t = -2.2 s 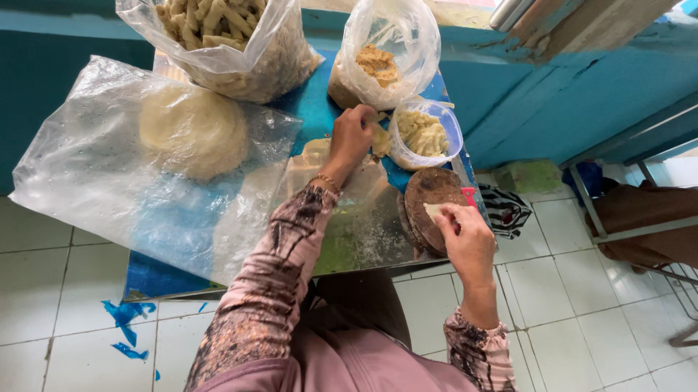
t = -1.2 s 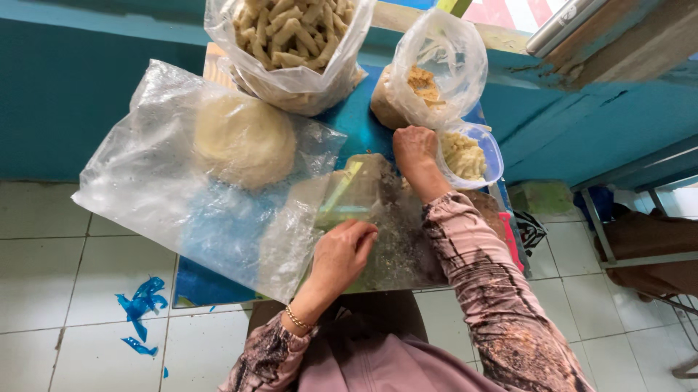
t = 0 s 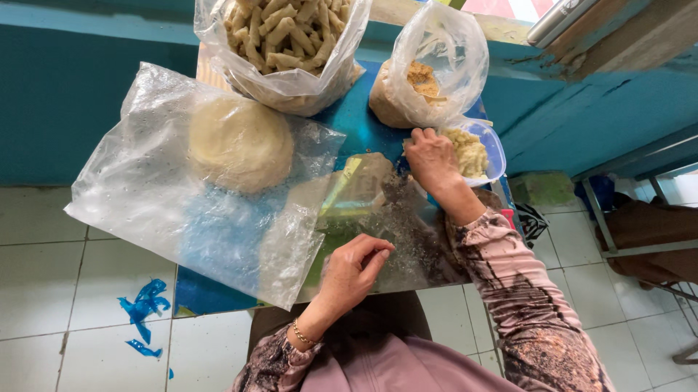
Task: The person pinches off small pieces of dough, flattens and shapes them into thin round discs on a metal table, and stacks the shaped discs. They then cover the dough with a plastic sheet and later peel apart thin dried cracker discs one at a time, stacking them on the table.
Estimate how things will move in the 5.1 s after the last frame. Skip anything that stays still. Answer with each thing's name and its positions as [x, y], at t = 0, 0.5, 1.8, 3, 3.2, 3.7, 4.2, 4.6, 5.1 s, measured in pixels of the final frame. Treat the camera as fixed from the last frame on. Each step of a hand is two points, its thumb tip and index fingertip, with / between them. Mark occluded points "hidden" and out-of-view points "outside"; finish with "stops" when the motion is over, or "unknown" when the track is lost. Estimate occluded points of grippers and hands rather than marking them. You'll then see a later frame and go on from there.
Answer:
small torn wrapper scrap: hidden [419, 154] [422, 130] [434, 136] [428, 143] [458, 156] [475, 217] [482, 204] [475, 217]
right hand: [415, 153]/[413, 150] [426, 142]/[429, 139] [431, 135]/[428, 127] [431, 132]/[437, 130] [427, 138]/[444, 138] [456, 158]/[454, 147] [476, 213]/[482, 207] [480, 203]/[492, 196] [481, 219]/[494, 211]

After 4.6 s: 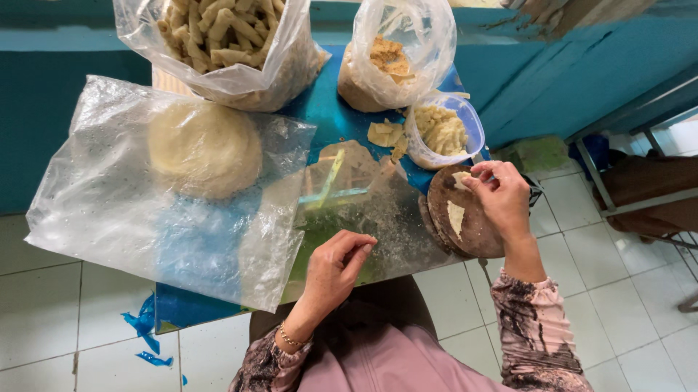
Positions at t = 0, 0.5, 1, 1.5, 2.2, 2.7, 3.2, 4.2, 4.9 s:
large clear plastic bag: [169, 192] [169, 192] [169, 192] [169, 192] [169, 192] [169, 192] [183, 189] [201, 226] [218, 281]
small torn wrapper scrap: [462, 180] [457, 194] [454, 195] stops
small yellowish wrapper piece: hidden hidden [400, 150] [420, 134] [384, 220] hidden hidden hidden hidden
left hand: [369, 246]/[372, 241] [373, 247]/[377, 243] [371, 244]/[375, 239] [373, 245]/[377, 239] [369, 227]/[376, 222] [149, 272]/[87, 269] [83, 210]/[51, 196] [54, 271]/[69, 249] [219, 302]/[217, 300]
right hand: [465, 179]/[476, 170] [467, 194]/[480, 185] [409, 140]/[410, 137] [428, 129]/[423, 136] [393, 210]/[388, 207] [364, 164]/[363, 148] [283, 296]/[279, 252] [339, 201]/[336, 174] [284, 367]/[261, 361]

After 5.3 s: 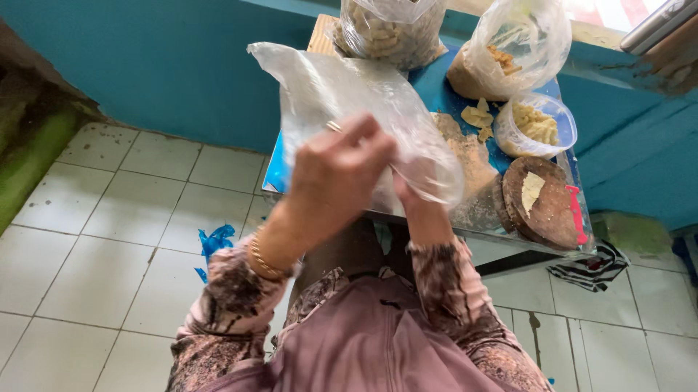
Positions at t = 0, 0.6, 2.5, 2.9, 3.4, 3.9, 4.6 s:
large clear plastic bag: [354, 120] [370, 144] [246, 193] [313, 271] [333, 270] [369, 301] [314, 289]
left hand: [389, 153]/[385, 154] [261, 64]/[251, 56] [148, 204]/[92, 127] [280, 323]/[157, 288] [282, 265]/[285, 258] [327, 303]/[325, 276] [253, 299]/[294, 290]
right hand: [393, 128]/[382, 125] [338, 78]/[329, 71] [329, 246]/[331, 224] [371, 227]/[374, 224] [367, 298]/[362, 257] [416, 274]/[402, 277] [312, 284]/[307, 287]

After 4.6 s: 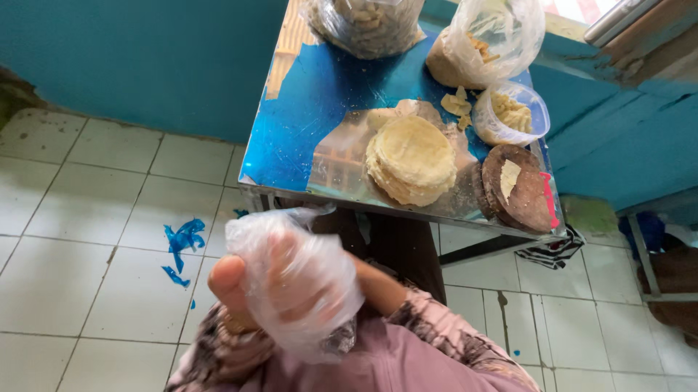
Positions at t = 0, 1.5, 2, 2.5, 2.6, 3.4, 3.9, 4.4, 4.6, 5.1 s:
large clear plastic bag: [294, 283] [174, 218] [202, 209] [238, 179] [251, 154] [384, 172] [290, 235] [328, 213] [344, 204] [661, 266]
left hand: [230, 299]/[275, 286] [240, 134]/[204, 100] [183, 104]/[139, 74] [223, 69]/[182, 21] [227, 43]/outside [223, 120]/[104, 81] [352, 274]/[332, 224] [390, 240]/[365, 187] [402, 253]/[394, 209] [384, 199]/[386, 189]
right hand: [290, 278]/[285, 281] [264, 233]/[260, 170] [353, 213]/[356, 218] [340, 271]/[341, 259] [352, 266]/[356, 251] [396, 258]/[382, 239] [372, 293]/[356, 278] [380, 333]/[392, 279] [397, 294]/[391, 283] outside

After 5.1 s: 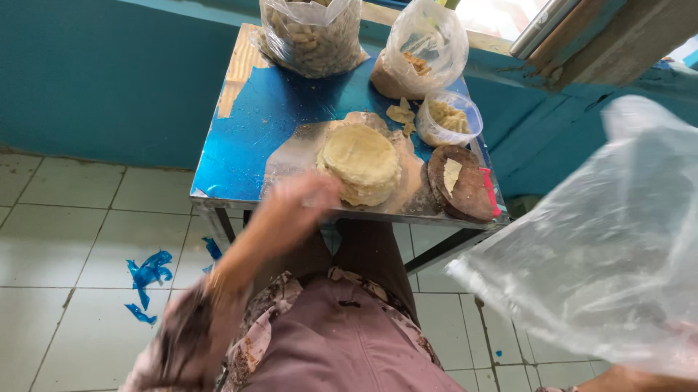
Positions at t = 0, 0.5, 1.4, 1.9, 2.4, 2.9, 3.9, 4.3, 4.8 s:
large clear plastic bag: [594, 245] [577, 288] [552, 282] [548, 273] [543, 272] [543, 274] [549, 283] [551, 276] [546, 280]
stack of round pale dough wrappers: [359, 162] [359, 163] [406, 150] [469, 172] [462, 173] stops
left hand: [330, 200]/[332, 191] [365, 152]/[348, 133] [402, 145]/[400, 97] [468, 154]/[436, 120] [183, 176]/[170, 196] [381, 154]/[374, 123] [286, 91]/[265, 64] [207, 305]/[189, 299] [248, 320]/[239, 313]
right hand: [682, 334]/[683, 327] [643, 335]/[649, 322] [623, 328]/[633, 315] [618, 320]/[623, 311] [616, 320]/[619, 312] [616, 326]/[623, 315] [619, 338]/[625, 329] [625, 336]/[628, 328] [617, 335]/[620, 327]

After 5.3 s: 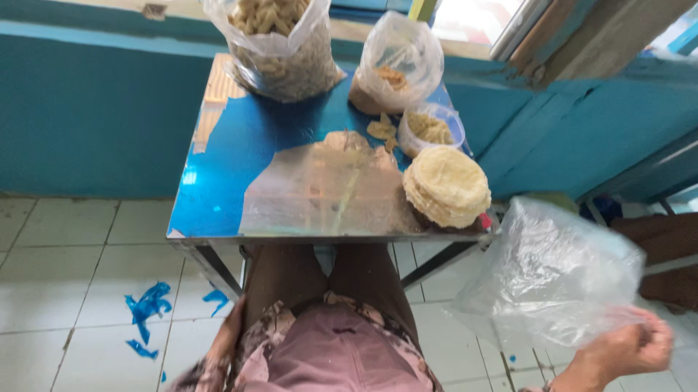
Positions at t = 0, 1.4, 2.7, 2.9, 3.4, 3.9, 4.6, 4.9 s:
large clear plastic bag: [554, 274] [330, 290] [328, 286] [350, 254] [406, 291] [427, 278] [419, 246] [398, 203]
left hand: [258, 308]/[254, 297] [255, 250]/[263, 243] [278, 314]/[289, 291] [258, 237]/[259, 217] [323, 256]/[314, 227] [326, 306]/[328, 291] [412, 301]/[418, 285] [358, 169]/[304, 138]
right hand: [630, 330]/[628, 320] [415, 355]/[404, 359] [420, 267]/[409, 235] [440, 257]/[450, 232] [358, 329]/[362, 318] [438, 234]/[497, 215] [410, 201]/[486, 177] [430, 213]/[498, 178]

